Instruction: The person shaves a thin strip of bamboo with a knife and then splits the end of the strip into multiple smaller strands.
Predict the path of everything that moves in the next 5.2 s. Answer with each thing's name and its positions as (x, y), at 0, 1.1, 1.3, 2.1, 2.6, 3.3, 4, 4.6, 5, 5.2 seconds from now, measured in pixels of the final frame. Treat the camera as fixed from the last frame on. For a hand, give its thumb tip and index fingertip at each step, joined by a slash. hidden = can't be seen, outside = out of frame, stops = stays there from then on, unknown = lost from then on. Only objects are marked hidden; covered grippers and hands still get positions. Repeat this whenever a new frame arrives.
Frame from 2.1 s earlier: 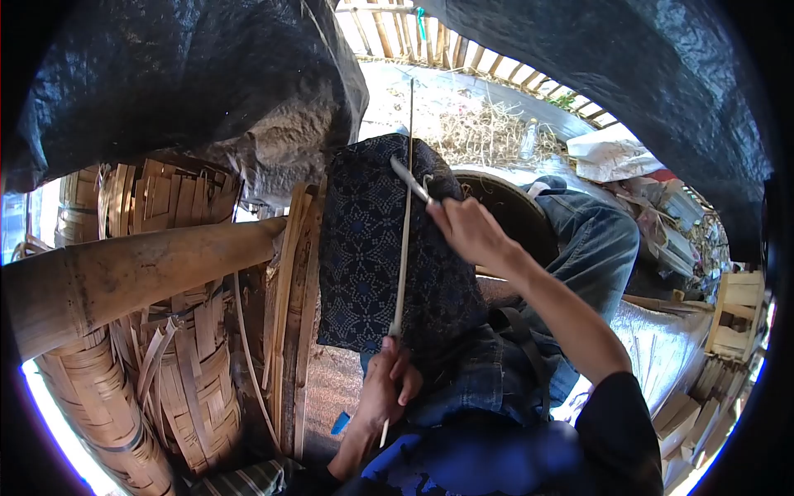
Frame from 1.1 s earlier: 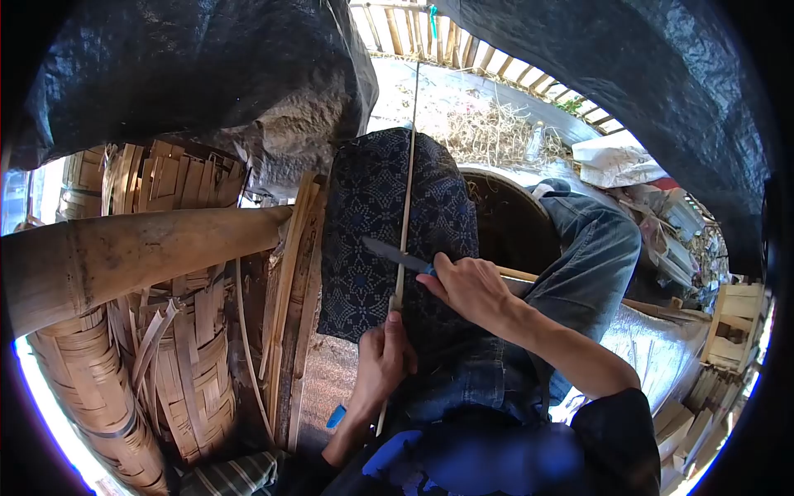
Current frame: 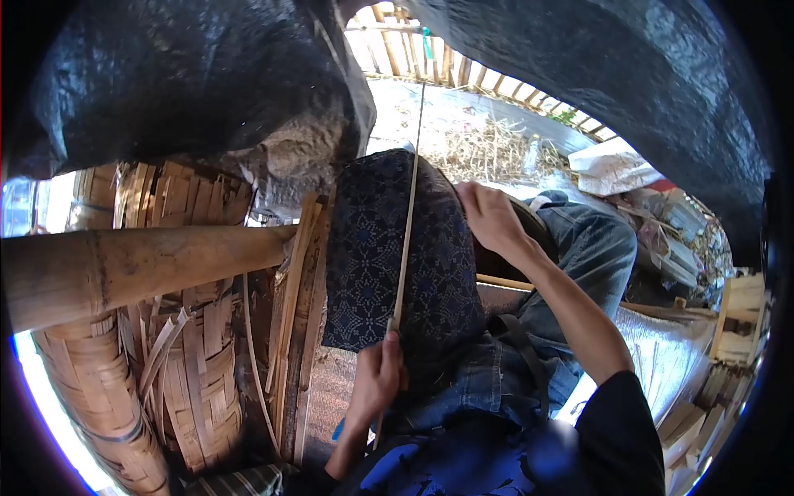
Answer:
knife with blue handle: (452, 186) (415, 252) (405, 251) (429, 192) (417, 253) (438, 210) (439, 231) (432, 225) (430, 260) (432, 245)
long thin bamboo strip: (403, 267) (392, 282) (390, 275) (401, 272) (399, 272) (401, 269) (407, 273) (403, 265) stops
left hand: (392, 332)/(399, 367) (370, 334)/(362, 367) (371, 336)/(360, 366) (369, 352)/(373, 388) (368, 334)/(367, 369) (369, 331)/(367, 364) (376, 331)/(374, 369) (375, 330)/(378, 360) (380, 323)/(385, 353) (380, 330)/(390, 361)
right hand: (455, 192)/(467, 212) (428, 257)/(447, 267) (421, 262)/(442, 264) (444, 190)/(454, 216) (436, 255)/(444, 262) (450, 223)/(452, 234) (453, 235)/(471, 256) (450, 221)/(462, 242) (445, 259)/(469, 278) (449, 245)/(466, 272)

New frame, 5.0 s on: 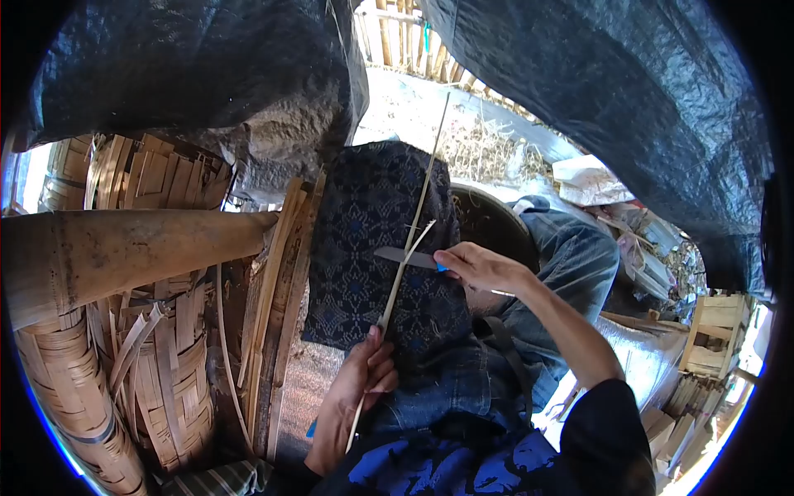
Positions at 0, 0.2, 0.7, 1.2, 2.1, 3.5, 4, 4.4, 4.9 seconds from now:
knife with blue handle: (421, 259) (424, 244) (418, 252) (425, 251) (410, 210) (400, 245) (399, 251) (399, 249) (419, 260)
long thin bamboo strip: (401, 269) (401, 263) (394, 279) (405, 268) (378, 257) (384, 260) (383, 259) (384, 259) (392, 254)
left hand: (369, 323)/(373, 355) (368, 330)/(378, 363) (364, 355)/(380, 377) (381, 321)/(392, 344) (354, 297)/(360, 328) (376, 292)/(377, 322) (375, 291)/(382, 318) stops
right hand: (437, 259)/(458, 280) (443, 246)/(456, 273) (438, 252)/(444, 266) (441, 253)/(455, 276) (432, 209)/(440, 222) (415, 243)/(447, 264) (415, 264)/(438, 263) (416, 249)/(446, 268) (423, 273)/(442, 273)

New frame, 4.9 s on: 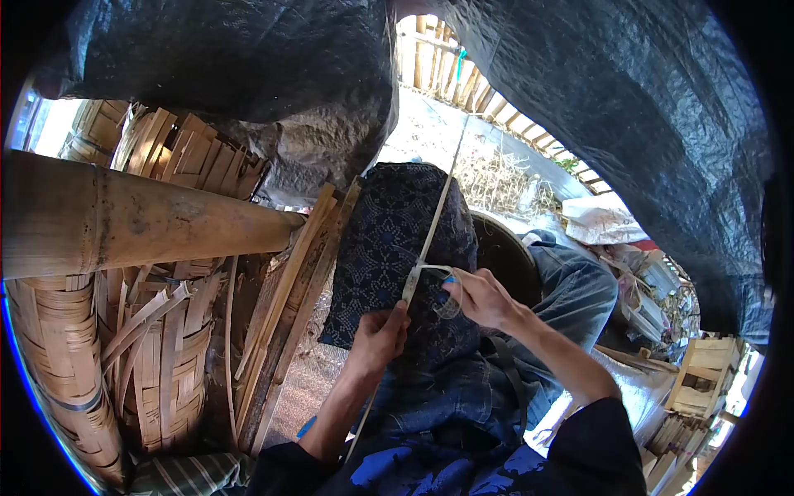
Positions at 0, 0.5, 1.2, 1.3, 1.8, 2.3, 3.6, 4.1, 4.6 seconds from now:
knife with blue handle: (440, 277) (455, 233) (424, 269) (424, 274) (526, 233) (439, 276) (443, 298) (425, 302) (471, 243)
long thin bamboo strip: (417, 268) (428, 268) (425, 276) (426, 277) (410, 261) (404, 269) (428, 270) (424, 280) (435, 276)
left hand: (396, 296)/(401, 324) (417, 309)/(413, 327) (410, 302)/(419, 320) (414, 304)/(421, 322) (401, 294)/(408, 311) (386, 298)/(400, 313) (413, 323)/(416, 340) (415, 327)/(415, 341) (417, 337)/(417, 348)
right hand: (444, 289)/(459, 290) (454, 254)/(450, 261) (427, 293)/(429, 296) (429, 295)/(431, 295) (516, 253)/(511, 254) (462, 285)/(468, 286) (459, 315)/(477, 316) (435, 318)/(459, 321) (478, 266)/(489, 278)

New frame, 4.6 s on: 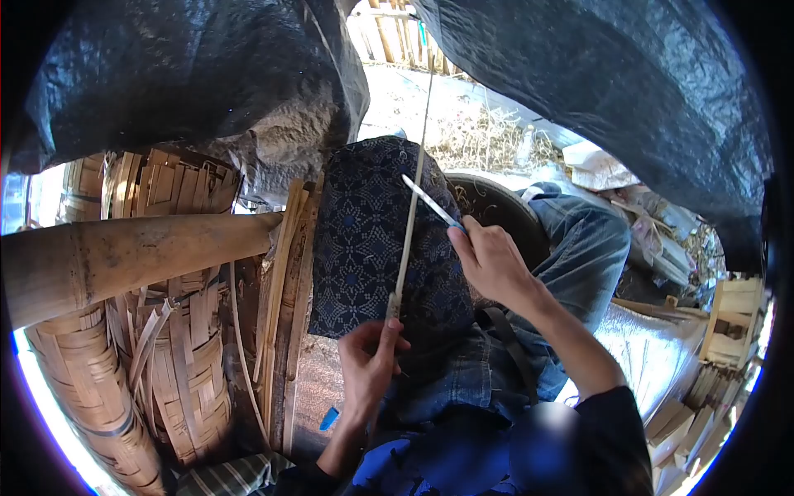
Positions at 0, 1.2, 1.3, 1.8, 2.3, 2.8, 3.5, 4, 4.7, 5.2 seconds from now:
knife with blue handle: (439, 210) hidden hidden (427, 237) (456, 202) (410, 235) (410, 274) (392, 244) (414, 247) (412, 215)
long thin bamboo strip: (406, 252) (383, 250) (382, 245) (408, 260) (388, 250) (402, 255) (400, 253) (393, 257) (394, 257) (396, 276)
left hand: (393, 319)/(399, 330) (382, 317)/(383, 331) (380, 308)/(378, 317) (407, 318)/(396, 329) (385, 313)/(375, 325) (399, 321)/(390, 329) (388, 310)/(393, 327) (380, 317)/(389, 331) (374, 318)/(395, 329) (369, 339)/(390, 347)
right hand: (449, 234)/(468, 244) (470, 130)/(469, 140) (456, 184)/(461, 207) (438, 254)/(460, 264) (473, 226)/(484, 246) (425, 251)/(449, 261) (423, 288)/(452, 293) (405, 260)/(435, 270) (432, 261)/(449, 273) (425, 235)/(446, 250)

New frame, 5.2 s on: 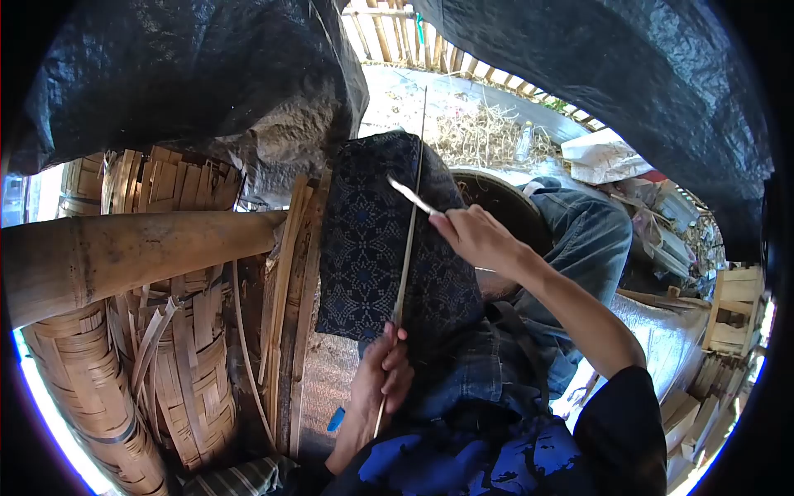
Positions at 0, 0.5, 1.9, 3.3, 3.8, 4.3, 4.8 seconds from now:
knife with blue handle: (419, 202) (438, 205) (426, 222) (430, 249) (432, 226) (441, 259) (430, 295)
long thin bamboo strip: (406, 263) (404, 248) (403, 246) (403, 244) (405, 248) (408, 245) (407, 251)
left hand: (380, 329)/(402, 336) (375, 312)/(395, 318) (377, 307)/(395, 317) (381, 307)/(386, 338) (384, 307)/(388, 336) (389, 303)/(400, 332) (389, 302)/(399, 331)
right hand: (434, 222)/(454, 237) (451, 213)/(454, 224) (446, 220)/(457, 234) (448, 245)/(457, 253) (449, 237)/(461, 249) (461, 257)/(473, 284) (448, 309)/(467, 302)

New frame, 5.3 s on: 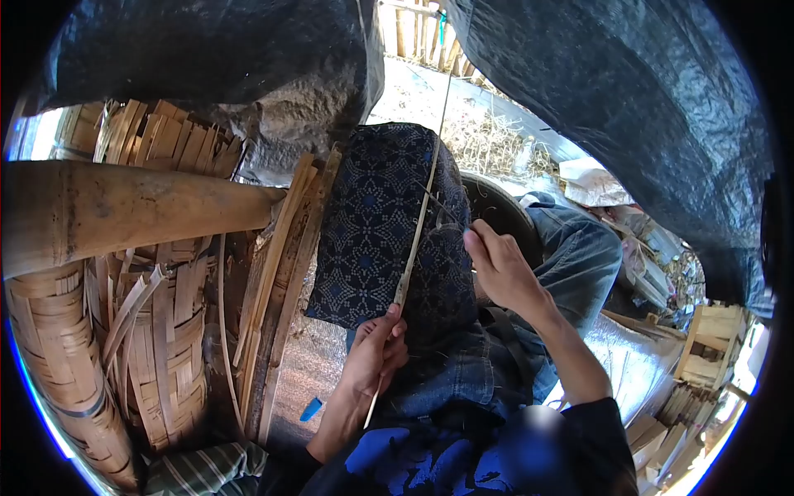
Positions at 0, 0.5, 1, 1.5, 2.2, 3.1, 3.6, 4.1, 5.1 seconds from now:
knife with blue handle: (453, 216) (432, 272) (434, 282) (444, 260) (421, 257) (410, 222) (468, 266) (425, 263) (423, 261)
long thin bamboo strip: (413, 248) (413, 252) (417, 249) (400, 247) (400, 250) (393, 246) (395, 241) (376, 222) (413, 236)
left hand: (392, 303)/(395, 335) (393, 301)/(395, 332) (405, 306)/(410, 337) (380, 286)/(385, 311) (381, 283)/(388, 308) (374, 290)/(368, 312) (378, 286)/(394, 300) (367, 271)/(376, 289) (403, 288)/(394, 299)
right hand: (466, 234)/(475, 244) (449, 267)/(469, 296) (452, 279)/(470, 310) (463, 275)/(469, 274) (441, 272)/(448, 283) (430, 241)/(443, 242) (467, 287)/(468, 289) (423, 294)/(439, 281) (433, 277)/(458, 276)

